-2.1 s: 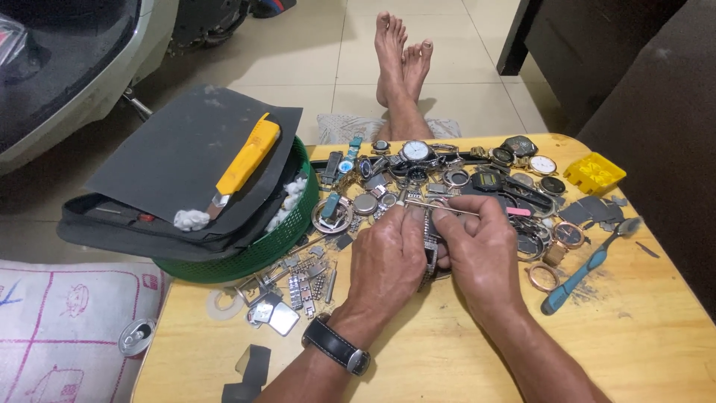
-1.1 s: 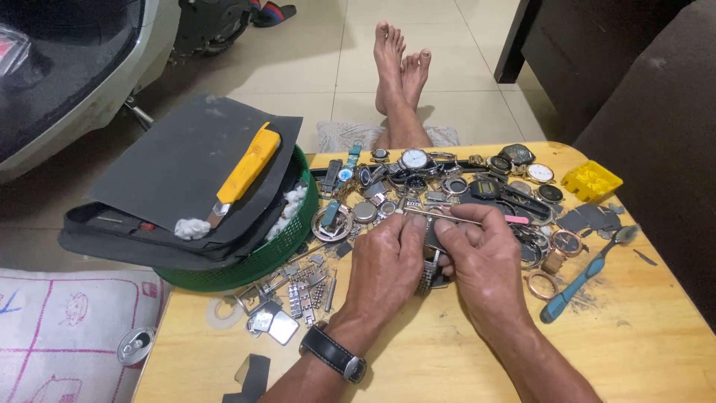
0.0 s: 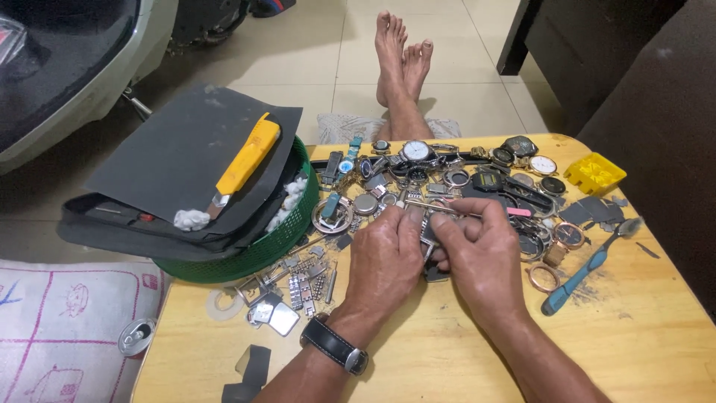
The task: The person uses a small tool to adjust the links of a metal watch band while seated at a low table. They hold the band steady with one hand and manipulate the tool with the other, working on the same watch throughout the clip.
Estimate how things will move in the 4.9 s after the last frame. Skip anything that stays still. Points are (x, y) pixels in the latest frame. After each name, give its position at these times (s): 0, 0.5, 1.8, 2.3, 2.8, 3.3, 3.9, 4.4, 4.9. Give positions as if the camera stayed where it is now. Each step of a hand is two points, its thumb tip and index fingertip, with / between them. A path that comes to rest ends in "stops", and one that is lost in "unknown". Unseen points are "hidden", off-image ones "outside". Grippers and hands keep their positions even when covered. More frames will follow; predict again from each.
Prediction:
right hand: (440, 220)/(457, 209) (434, 222)/(455, 207) (443, 224)/(456, 207) (431, 232)/(443, 209) (435, 228)/(447, 212) (440, 227)/(452, 214) (446, 218)/(455, 208) (444, 224)/(452, 212) (437, 227)/(444, 218)

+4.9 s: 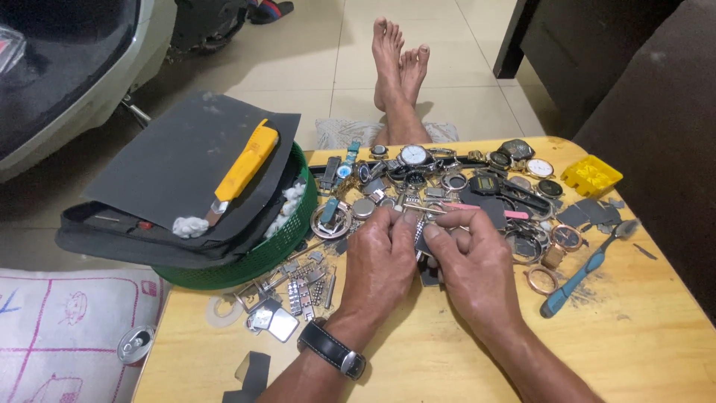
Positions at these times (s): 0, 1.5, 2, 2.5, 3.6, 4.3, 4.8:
left hand: (408, 216)/(415, 236) (413, 220)/(410, 249) (415, 220)/(410, 252) (414, 220)/(409, 252) (410, 219)/(412, 243) (414, 218)/(408, 250) (414, 219)/(411, 249)

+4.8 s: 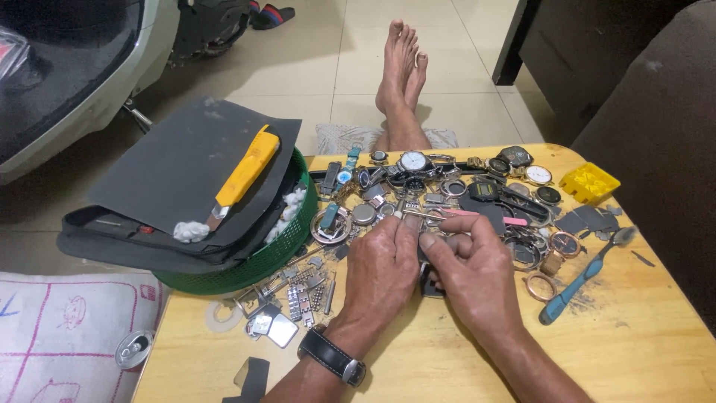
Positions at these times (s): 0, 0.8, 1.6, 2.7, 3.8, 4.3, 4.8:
silver metal link watch band: (422, 236) (421, 249) (424, 248) (424, 252) (423, 246) stops
left hand: (413, 224)/(410, 254) (405, 222)/(414, 249) (409, 223)/(421, 240) (412, 225)/(409, 254) (403, 220)/(413, 243) stops
right hand: (427, 245)/(438, 230) (428, 237)/(444, 224) (435, 223)/(447, 213) (432, 240)/(443, 217) (426, 243)/(444, 223) (433, 236)/(452, 218) (435, 235)/(454, 217)

